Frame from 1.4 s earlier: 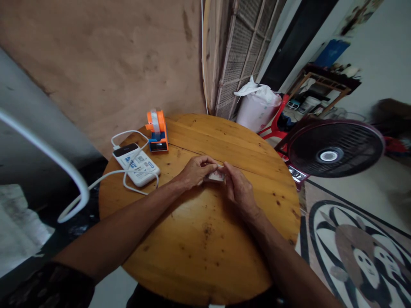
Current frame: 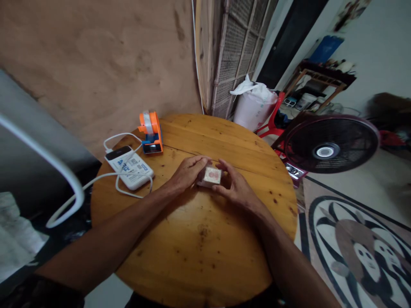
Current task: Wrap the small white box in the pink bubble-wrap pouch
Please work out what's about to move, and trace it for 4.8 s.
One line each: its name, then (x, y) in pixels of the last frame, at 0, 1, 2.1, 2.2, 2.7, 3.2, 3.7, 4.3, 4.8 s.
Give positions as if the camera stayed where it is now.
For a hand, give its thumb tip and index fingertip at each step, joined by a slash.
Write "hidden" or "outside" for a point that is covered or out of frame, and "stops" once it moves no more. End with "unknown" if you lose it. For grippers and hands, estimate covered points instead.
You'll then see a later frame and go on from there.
left hand: (209, 160)/(213, 163) (205, 160)/(207, 153) (206, 167)/(209, 159) (204, 165)/(207, 157) (210, 173)/(213, 164) (209, 172)/(212, 162) (212, 175)/(215, 166) (210, 168)/(211, 162) (207, 167)/(209, 161)
right hand: (214, 187)/(218, 161) (217, 185)/(223, 156) (224, 177)/(219, 175) (225, 176)/(220, 172) (216, 189)/(216, 164) (219, 187)/(219, 164) (215, 192)/(213, 166) (222, 187)/(221, 177) (219, 185)/(219, 181)

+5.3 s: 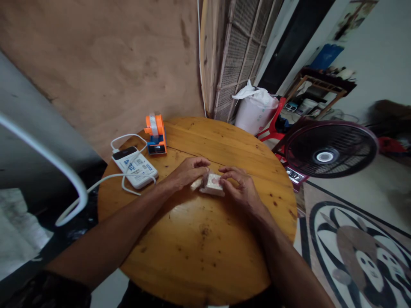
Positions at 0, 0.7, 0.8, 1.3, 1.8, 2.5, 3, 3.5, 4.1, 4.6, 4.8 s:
small white box: (215, 183) (217, 189) (217, 191) (210, 201) (211, 199) (203, 205) (206, 203) (211, 195) (210, 192) (212, 186) (212, 186)
pink bubble-wrap pouch: (213, 185) (217, 184) (218, 184) (215, 190) (218, 188) (211, 190) (213, 187) (216, 181) (215, 181) (215, 173) (216, 172)
left hand: (208, 170)/(212, 165) (215, 191)/(220, 166) (215, 193)/(222, 166) (217, 180)/(220, 163) (216, 180)/(222, 179) (213, 169)/(208, 173) (215, 168)/(209, 173) (209, 162)/(205, 163) (200, 165)/(198, 169) (196, 161)/(196, 156) (196, 157)/(195, 149)
right hand: (222, 180)/(220, 182) (233, 171)/(232, 174) (235, 170)/(234, 173) (243, 166)/(242, 169) (245, 164)/(243, 166) (252, 163)/(250, 165) (214, 184)/(223, 183) (236, 170)/(236, 179) (240, 167)/(241, 177) (244, 166)/(246, 178) (244, 166)/(245, 178)

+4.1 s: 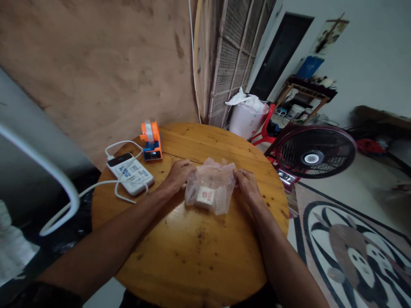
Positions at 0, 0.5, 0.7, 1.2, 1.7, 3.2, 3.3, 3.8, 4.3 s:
pink bubble-wrap pouch: (211, 185) (210, 177) (211, 176) (212, 179) (209, 193) (203, 192) (205, 189) (205, 194) (203, 190)
left hand: (195, 169)/(194, 173) (192, 166)/(191, 161) (191, 162)/(190, 154) (204, 176)/(200, 182) (201, 231)/(217, 245) (212, 187)/(211, 157) (207, 186)/(208, 157) (198, 189)/(209, 165) (195, 178)/(205, 172)
right hand: (234, 170)/(235, 180) (238, 169)/(240, 180) (237, 169)/(238, 181) (239, 168)/(239, 179) (238, 172)/(238, 177) (209, 193)/(207, 186) (221, 184)/(220, 180) (224, 205)/(227, 190) (227, 176)/(228, 177)

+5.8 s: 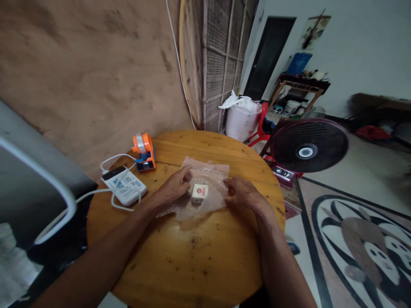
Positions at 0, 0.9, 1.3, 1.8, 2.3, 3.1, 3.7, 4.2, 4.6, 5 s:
small white box: (200, 193) (200, 193) (200, 193) (200, 193) (200, 192) (253, 193) (251, 190) stops
pink bubble-wrap pouch: (200, 192) (199, 196) (197, 196) (199, 200) (195, 203) (195, 203) (201, 201) (198, 201) (194, 195) (194, 197)
left hand: (188, 185)/(197, 168) (196, 230)/(195, 199) (205, 238)/(215, 228) (215, 245)/(222, 235) (217, 245)/(222, 235) (219, 243)/(220, 239) (195, 213)/(201, 202) (192, 219)/(195, 192) (190, 221)/(192, 193) (186, 225)/(191, 192)
right hand: (227, 199)/(225, 187) (226, 192)/(227, 183) (225, 188)/(222, 188) (224, 194)/(220, 192) (203, 204)/(200, 187) (249, 196)/(251, 180) (205, 200)/(204, 186) (208, 194)/(206, 187) (199, 196)/(200, 179) (215, 220)/(215, 193)

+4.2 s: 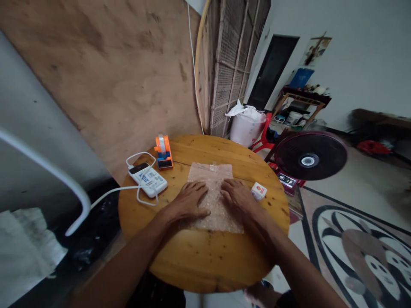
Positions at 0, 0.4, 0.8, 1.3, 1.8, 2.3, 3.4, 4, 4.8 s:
small white box: (259, 191) (259, 191) (259, 191) (259, 191) (252, 180) (211, 189) (209, 193) stops
pink bubble-wrap pouch: (212, 197) (208, 192) (208, 194) (211, 195) (211, 195) (211, 195) (211, 193) (210, 181) (212, 182)
left hand: (207, 212)/(209, 190) (205, 214)/(206, 190) (202, 217)/(205, 189) (198, 215)/(206, 195) (197, 217)/(207, 196) (198, 217)/(202, 196) (197, 199)/(209, 185) (201, 196)/(208, 186) (205, 191)/(201, 195)
right hand: (221, 192)/(218, 186) (213, 193)/(213, 179) (227, 214)/(227, 191) (245, 202)/(245, 188) (250, 184)/(252, 173) (210, 196)/(208, 183) (215, 225)/(208, 215) (216, 197)/(214, 200) (215, 191)/(214, 193)

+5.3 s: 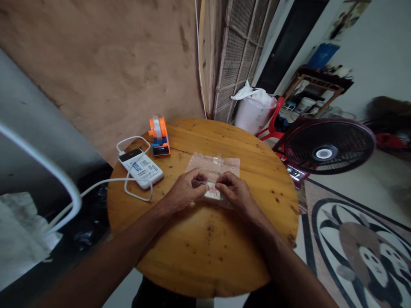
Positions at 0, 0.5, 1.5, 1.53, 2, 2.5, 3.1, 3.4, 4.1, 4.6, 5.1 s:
pink bubble-wrap pouch: (213, 177) (212, 175) (208, 174) (206, 174) (209, 175) (214, 170) (216, 172) (217, 174) (222, 179) (225, 175) (225, 177)
left hand: (207, 187)/(209, 183) (207, 187)/(211, 188) (188, 185)/(179, 194) (189, 185)/(179, 195) (193, 185)/(189, 179) (208, 186)/(206, 189) (211, 192)/(214, 197) stops
right hand: (217, 185)/(217, 185) (214, 210)/(206, 206) (213, 199)/(209, 196) (213, 199)/(209, 197) (215, 197)/(210, 196) (215, 198)/(208, 196) (231, 197)/(220, 195) (238, 196)/(227, 195) (244, 188)/(238, 187) (233, 184)/(237, 188) (238, 191)/(242, 181)

